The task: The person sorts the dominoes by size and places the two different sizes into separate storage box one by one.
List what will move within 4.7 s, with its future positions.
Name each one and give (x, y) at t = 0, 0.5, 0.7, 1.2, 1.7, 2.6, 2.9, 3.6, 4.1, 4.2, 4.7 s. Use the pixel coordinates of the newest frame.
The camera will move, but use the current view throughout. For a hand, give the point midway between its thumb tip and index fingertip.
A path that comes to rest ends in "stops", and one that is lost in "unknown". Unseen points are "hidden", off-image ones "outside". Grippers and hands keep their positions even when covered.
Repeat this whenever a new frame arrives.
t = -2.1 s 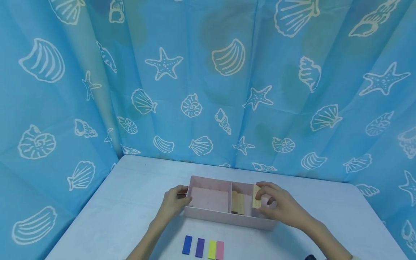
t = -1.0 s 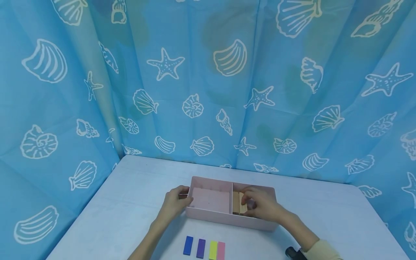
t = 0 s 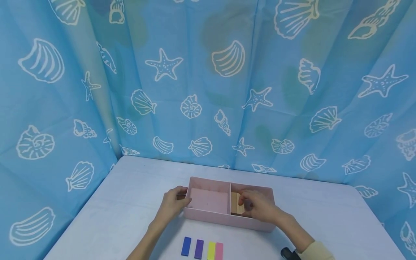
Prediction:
blue domino: (186, 246) (186, 246) (186, 246) (186, 246) (186, 247) (187, 248) (186, 248) (186, 245) (193, 234) (196, 230) (207, 212)
left hand: (194, 192) (194, 190) (193, 187) (201, 224) (193, 248) (193, 247) (192, 247) (192, 245) (200, 235) (202, 232) (212, 211)
right hand: (242, 206) (240, 204) (244, 194) (272, 187) (274, 197) stops

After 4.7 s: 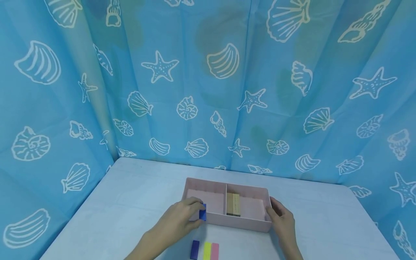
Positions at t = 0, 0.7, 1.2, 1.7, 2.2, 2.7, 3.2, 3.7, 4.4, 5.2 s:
blue domino: (203, 212) (213, 199) (219, 204) stops
left hand: (207, 212) (219, 196) (224, 201) (227, 203) (227, 203) (227, 204) (228, 199) (222, 195) (207, 231) (203, 251)

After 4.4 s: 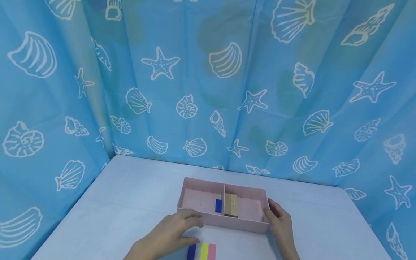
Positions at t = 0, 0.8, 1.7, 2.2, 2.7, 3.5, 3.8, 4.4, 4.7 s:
purple domino: (192, 252) (192, 253) (191, 252) (191, 251) (193, 243) (202, 217) (208, 206) (211, 202) (211, 203)
left hand: (205, 232) (201, 252) (198, 249) (198, 248) (201, 243) (208, 218) (214, 206) (217, 199) (218, 201)

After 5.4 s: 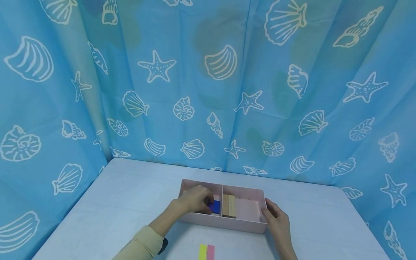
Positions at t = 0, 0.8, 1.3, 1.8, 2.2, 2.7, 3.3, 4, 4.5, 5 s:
left hand: (217, 204) (218, 205) (218, 205) (219, 201) (218, 199) (215, 215) (209, 241) (207, 254) stops

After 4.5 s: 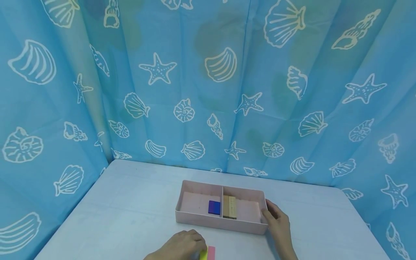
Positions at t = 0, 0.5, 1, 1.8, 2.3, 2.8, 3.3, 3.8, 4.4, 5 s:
yellow domino: (203, 254) (204, 255) (202, 254) (205, 237) (208, 216) (211, 203) (214, 203) (216, 206) stops
left hand: (210, 255) (210, 256) (210, 256) (209, 239) (212, 216) (215, 203) (219, 200) (221, 203) stops

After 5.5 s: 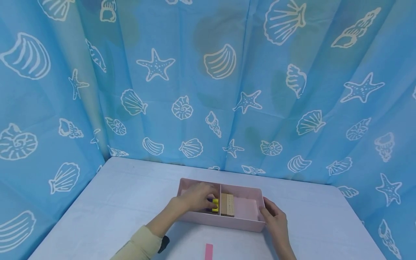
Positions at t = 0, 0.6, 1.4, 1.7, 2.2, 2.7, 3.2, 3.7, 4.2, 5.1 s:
pink domino: (209, 252) (209, 252) (209, 252) (209, 252) (209, 253) (208, 253) (208, 251) (208, 241) (211, 226) (209, 202)
left hand: (221, 199) (219, 198) (219, 224) (218, 240) (219, 253) (217, 253) (214, 251) (214, 242) (216, 226) (214, 202)

